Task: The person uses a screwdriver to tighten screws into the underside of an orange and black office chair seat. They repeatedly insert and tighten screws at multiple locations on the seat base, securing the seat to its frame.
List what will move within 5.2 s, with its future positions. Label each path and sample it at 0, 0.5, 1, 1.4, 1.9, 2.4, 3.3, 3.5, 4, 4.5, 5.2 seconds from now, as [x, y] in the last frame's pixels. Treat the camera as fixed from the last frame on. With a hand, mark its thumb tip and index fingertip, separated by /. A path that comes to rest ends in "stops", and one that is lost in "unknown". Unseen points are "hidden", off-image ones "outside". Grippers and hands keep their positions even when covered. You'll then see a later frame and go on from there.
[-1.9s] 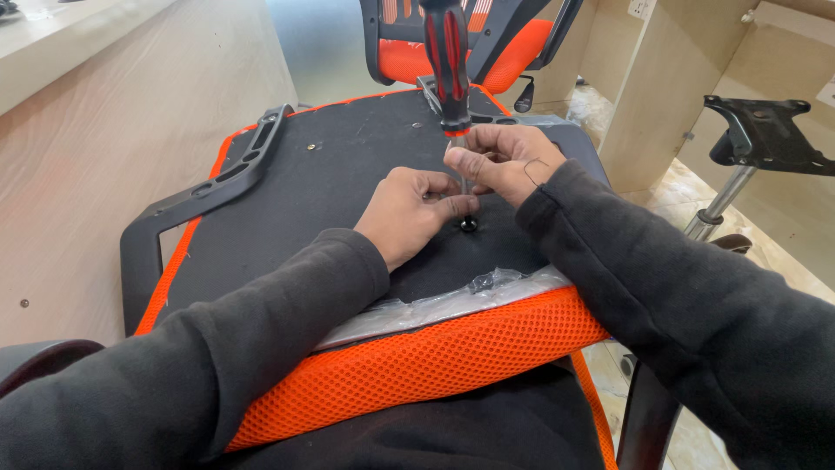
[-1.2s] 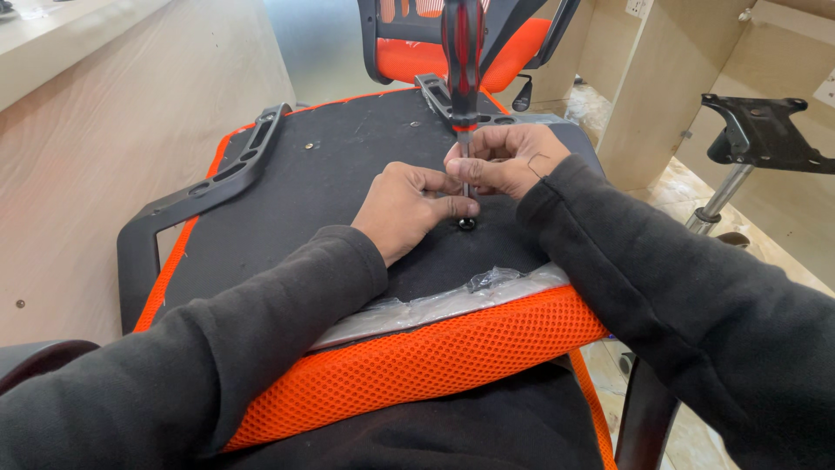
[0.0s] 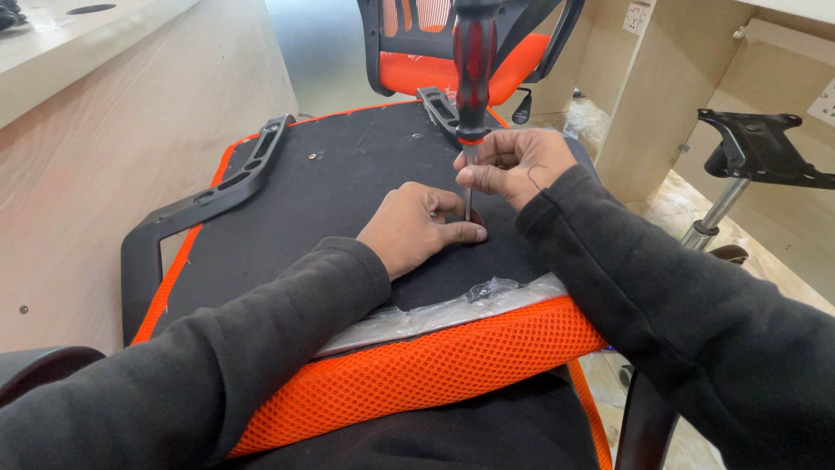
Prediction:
red and black screwdriver: [472, 110] [476, 108] [475, 110] [475, 109] [478, 108] [495, 110] [485, 105] [472, 107] [467, 111] [479, 107] [472, 105]
left hand: [480, 237]/[473, 230] [480, 240]/[471, 232] [484, 241]/[473, 232] [489, 239]/[477, 228] [481, 240]/[477, 227] [481, 242]/[478, 226] [480, 243]/[477, 225] [477, 227]/[477, 214] [480, 233]/[464, 222] [478, 229]/[467, 214] [477, 219]/[479, 206]

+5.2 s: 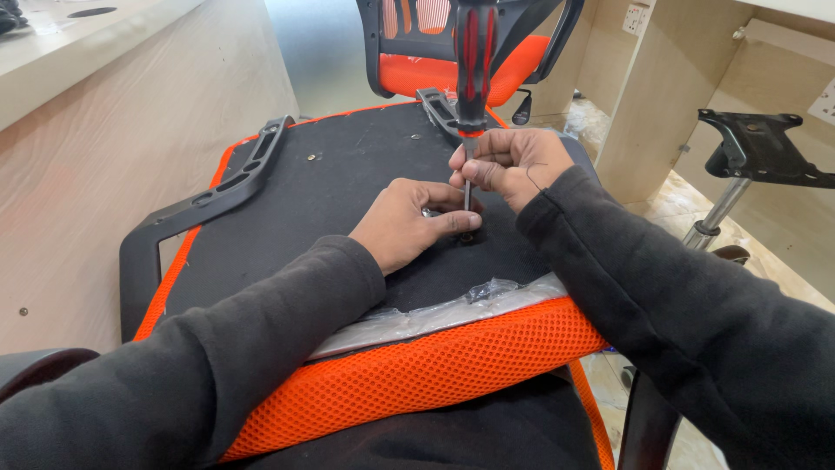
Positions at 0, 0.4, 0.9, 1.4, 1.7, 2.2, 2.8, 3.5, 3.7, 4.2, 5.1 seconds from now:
left hand: [476, 221]/[479, 208] [479, 231]/[467, 224] [478, 230]/[466, 220] [475, 229]/[469, 222] [474, 218]/[481, 206] [475, 222]/[474, 212] [479, 222]/[477, 208] [475, 221]/[476, 211] [477, 224]/[472, 216] [480, 220]/[478, 214] [478, 215]/[478, 203]

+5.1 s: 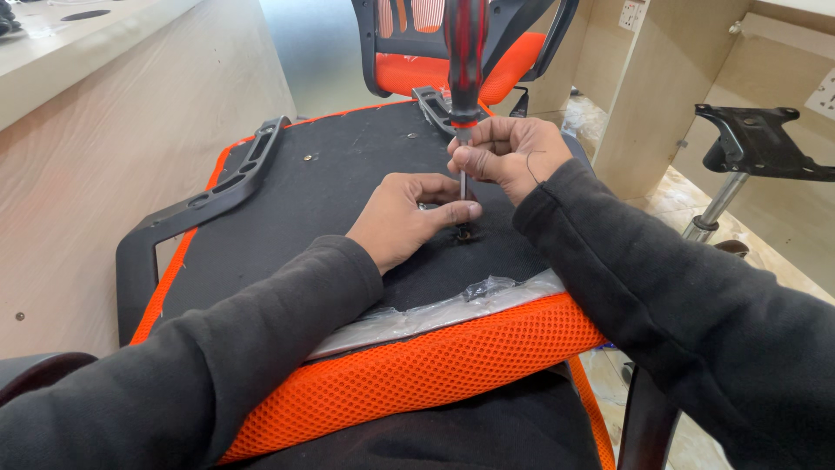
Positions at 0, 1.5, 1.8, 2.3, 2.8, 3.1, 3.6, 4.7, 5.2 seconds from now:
right hand: [459, 154]/[459, 149] [455, 149]/[453, 152] [463, 152]/[463, 147] [450, 157]/[452, 156] [458, 150]/[452, 151] [449, 153]/[452, 154] [456, 147]/[449, 153] [467, 112]/[452, 104] [479, 102]/[469, 97]

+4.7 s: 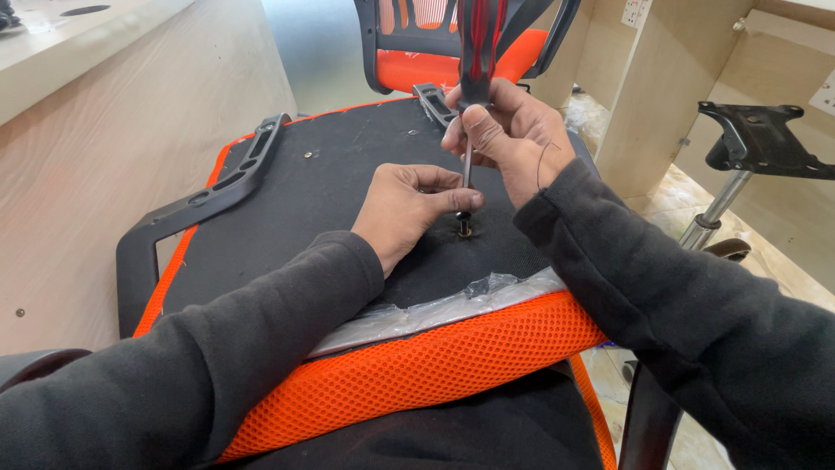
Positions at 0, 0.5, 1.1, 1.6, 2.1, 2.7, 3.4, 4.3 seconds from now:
red and black screwdriver: [475, 89] [474, 87] [477, 87] [467, 93] [469, 89] [475, 88] [478, 88] [446, 92]
left hand: [477, 201]/[473, 193] [480, 205]/[472, 194] [474, 201]/[476, 193] [479, 206]/[471, 194] [472, 194]/[480, 192] [479, 202]/[472, 195] [484, 213]/[481, 209] [470, 199]/[471, 189]
right hand: [467, 107]/[452, 99] [479, 97]/[469, 92] [466, 111]/[464, 109] [452, 149]/[458, 135] [466, 126]/[468, 76] [476, 92]/[465, 99] [479, 96]/[475, 94] [446, 134]/[447, 131]

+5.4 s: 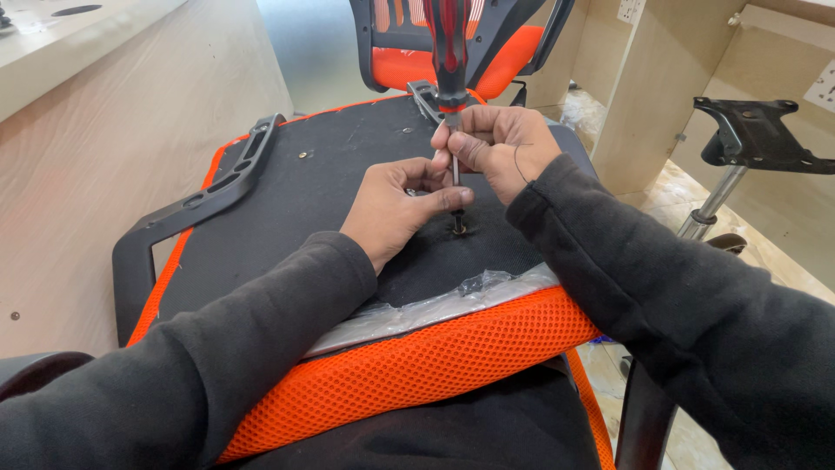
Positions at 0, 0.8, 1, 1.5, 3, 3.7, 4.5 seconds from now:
red and black screwdriver: [451, 86] [461, 79] [461, 81] [415, 207] stops
dark-headed metal screw: [458, 219] [464, 215] [449, 196] [436, 167] hidden hidden hidden
silver metal screw: hidden [433, 212] [411, 195] [404, 184] [454, 195] [453, 203] [452, 211]
left hand: [466, 198]/[462, 187] [472, 229]/[474, 211] [456, 204]/[458, 183] [446, 176]/[453, 165] [439, 175]/[445, 166] [430, 169]/[435, 162] [428, 162]/[435, 156]
right hand: [451, 136]/[441, 138] [463, 131]/[457, 131] [465, 133]/[458, 136] [451, 205]/[451, 190] [461, 182]/[461, 184] [426, 231]/[436, 218] [455, 206]/[446, 199]

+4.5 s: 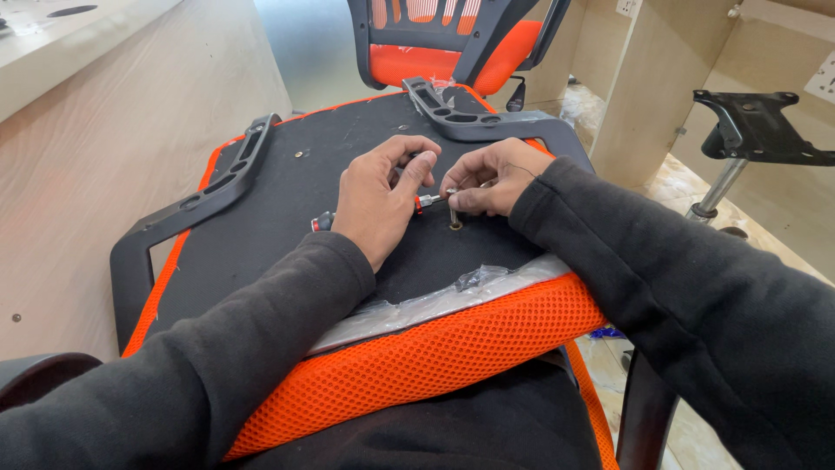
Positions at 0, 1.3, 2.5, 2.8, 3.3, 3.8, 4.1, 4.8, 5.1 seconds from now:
red and black screwdriver: [417, 202] [417, 202] [417, 202] [417, 202] [415, 206] [460, 74] [459, 74] [440, 82] [434, 83]
left hand: [428, 158]/[435, 152] [431, 158]/[440, 152] [429, 156]/[440, 153] [427, 155]/[438, 152] [412, 145]/[421, 131] [417, 172]/[429, 181] [435, 184]/[448, 196] [461, 206]/[458, 207] [460, 203]/[471, 201]
right hand: [456, 203]/[447, 195] [441, 216]/[437, 193] [444, 222]/[451, 210] [439, 219]/[444, 210] [445, 209]/[439, 200] [458, 125]/[453, 134] [448, 126]/[447, 133] [441, 145]/[445, 138] [444, 138]/[426, 142]

